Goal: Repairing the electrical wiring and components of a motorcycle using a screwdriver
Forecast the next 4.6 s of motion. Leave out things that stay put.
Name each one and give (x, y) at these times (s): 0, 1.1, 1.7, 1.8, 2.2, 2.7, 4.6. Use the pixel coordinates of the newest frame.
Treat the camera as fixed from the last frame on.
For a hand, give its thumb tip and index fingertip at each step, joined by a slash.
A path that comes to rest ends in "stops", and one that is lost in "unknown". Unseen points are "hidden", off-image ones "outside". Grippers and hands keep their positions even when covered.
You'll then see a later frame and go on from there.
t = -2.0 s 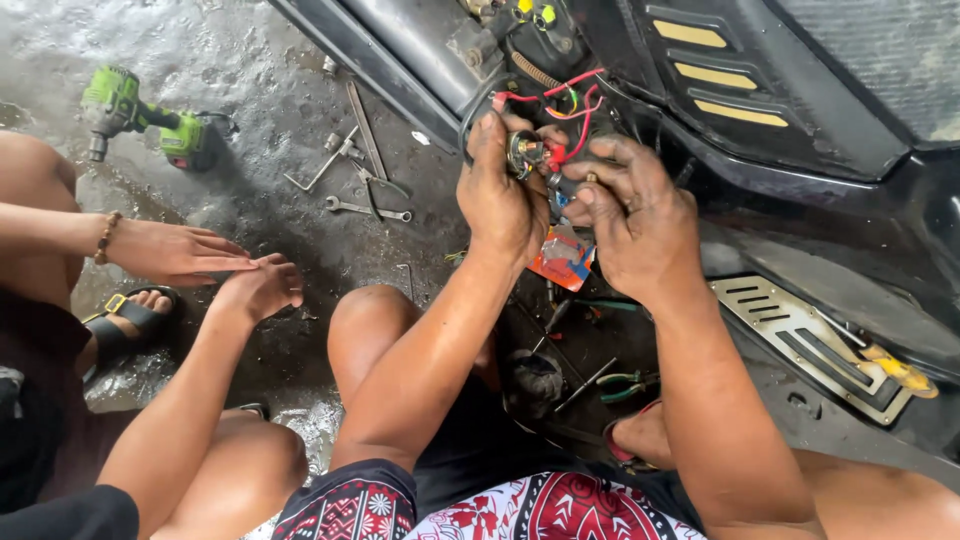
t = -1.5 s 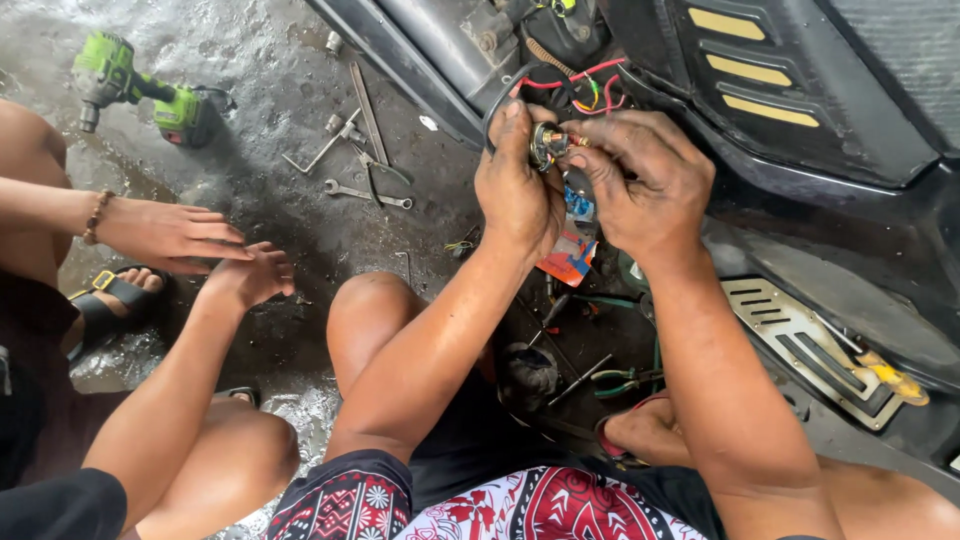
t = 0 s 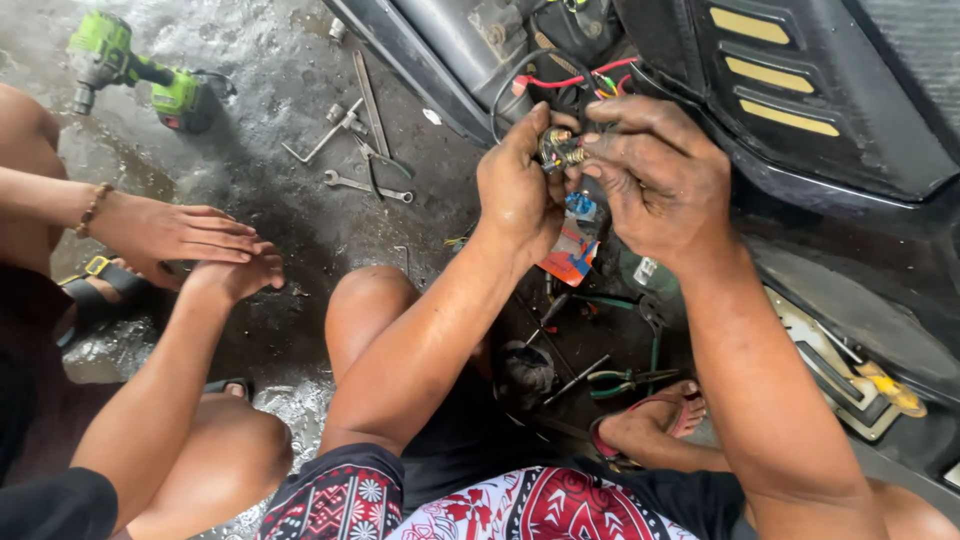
starter relay with wires: (558, 148) (565, 154) (594, 163) (597, 161) (592, 165) (589, 171) hidden
red cable with terminal boot: (606, 85) (614, 95) (637, 105) (636, 97) (640, 108) (641, 131) hidden
small brass nut: (579, 153) hidden (639, 151) (640, 148) (652, 140) (668, 131) hidden
left hand: (530, 108)/(563, 123) (568, 161)/(589, 127) (615, 183)/(612, 157) (618, 183)/(612, 152) (610, 180)/(605, 159) (578, 131)/(617, 140) (589, 188)/(592, 185)
right hand: (585, 155)/(586, 140) (610, 156)/(610, 144) (636, 152)/(639, 140) (636, 149)/(639, 137) (634, 153)/(640, 142) (670, 145)/(669, 124) unknown

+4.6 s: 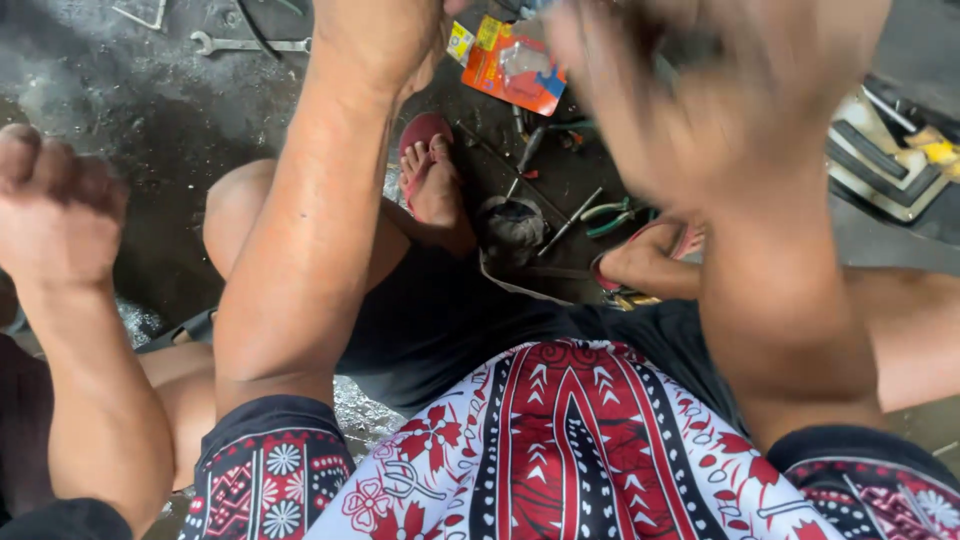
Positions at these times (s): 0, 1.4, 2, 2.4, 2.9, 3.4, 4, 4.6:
starter relay with wires: hidden outside outside outside outside outside outside (514, 1)
T-handle socket wrench: (522, 180) (721, 175) (737, 112) (826, 73) (788, 104) (758, 111) (766, 114) (735, 129)
left hand: (501, 26)/(503, 20) outside outside outside outside outside outside outside

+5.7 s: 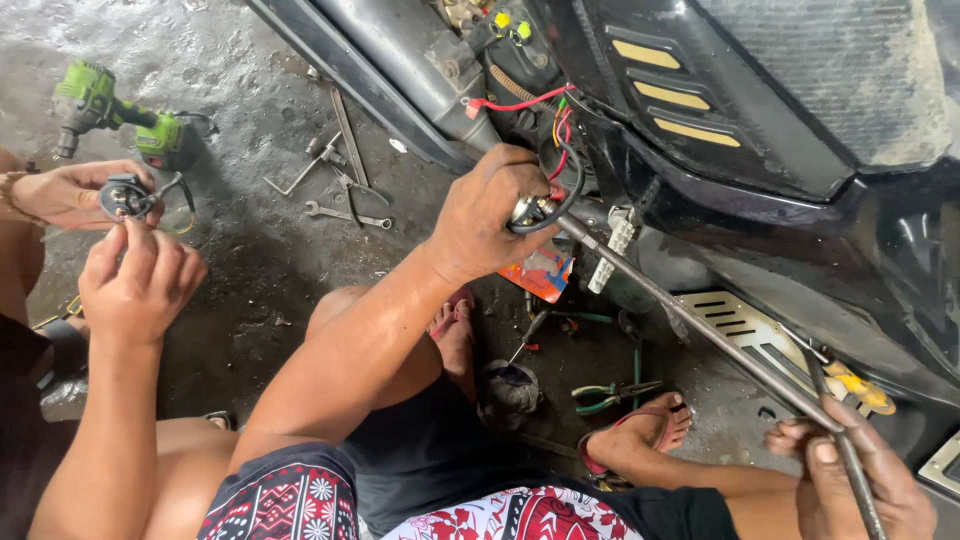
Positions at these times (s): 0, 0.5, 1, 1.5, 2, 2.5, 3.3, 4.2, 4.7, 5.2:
starter relay with wires: (530, 212) (534, 213) (533, 222) (527, 206) (542, 227) (548, 223) (496, 203) (473, 164) (497, 204) (472, 187)
T-handle socket wrench: (699, 324) (706, 332) (699, 335) (694, 334) (684, 349) (670, 342) (561, 348) (530, 356) (490, 367) (490, 367)
red cable with ring terminal: (522, 105) (522, 105) (522, 105) (522, 105) (522, 105) (522, 105) (522, 105) (522, 105) (522, 105) (544, 132)
red cable with terminal boot: (564, 153) (568, 160) (561, 162) (561, 156) (566, 168) (565, 160) (551, 159) (535, 137) (550, 144) (529, 129)
left hand: (554, 217)/(548, 186) (553, 221)/(550, 191) (561, 218)/(555, 194) (550, 218)/(545, 184) (556, 229)/(562, 198) (556, 230)/(568, 199) (465, 159)/(499, 170) (458, 187)/(455, 144) (505, 227)/(487, 189) (500, 218)/(495, 160)
right hand: (832, 446)/(839, 407) (850, 451)/(863, 401) (837, 434)/(853, 411) (789, 436)/(819, 412) (840, 412)/(770, 456) (794, 400)/(755, 458) (579, 398)/(587, 399) (537, 367)/(540, 342) (518, 262)/(517, 280) (516, 152)/(516, 139)

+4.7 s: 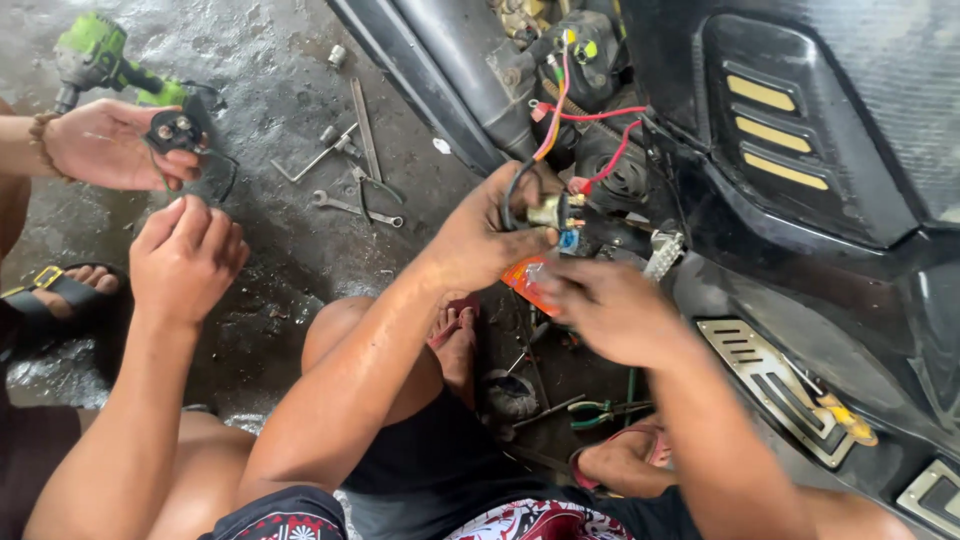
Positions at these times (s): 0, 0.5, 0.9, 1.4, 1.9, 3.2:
starter relay with wires: (550, 212) (530, 192) (540, 198) (541, 195) (553, 193) (553, 160)
red cable with ring terminal: (594, 116) (610, 145) (623, 167) (618, 159) (620, 155) (608, 100)
red cable with terminal boot: (615, 156) (598, 139) (598, 148) (597, 136) (602, 137) (595, 105)
left hand: (555, 236)/(541, 195) (558, 228)/(555, 167) (562, 212)/(553, 153) (558, 209)/(549, 154) (566, 198)/(564, 145) (571, 185)/(561, 131)
right hand: (557, 271)/(550, 288) (553, 155)/(551, 142) (600, 191)/(594, 184) (598, 182)/(578, 182) (593, 186)/(610, 153) (498, 312)/(495, 304)

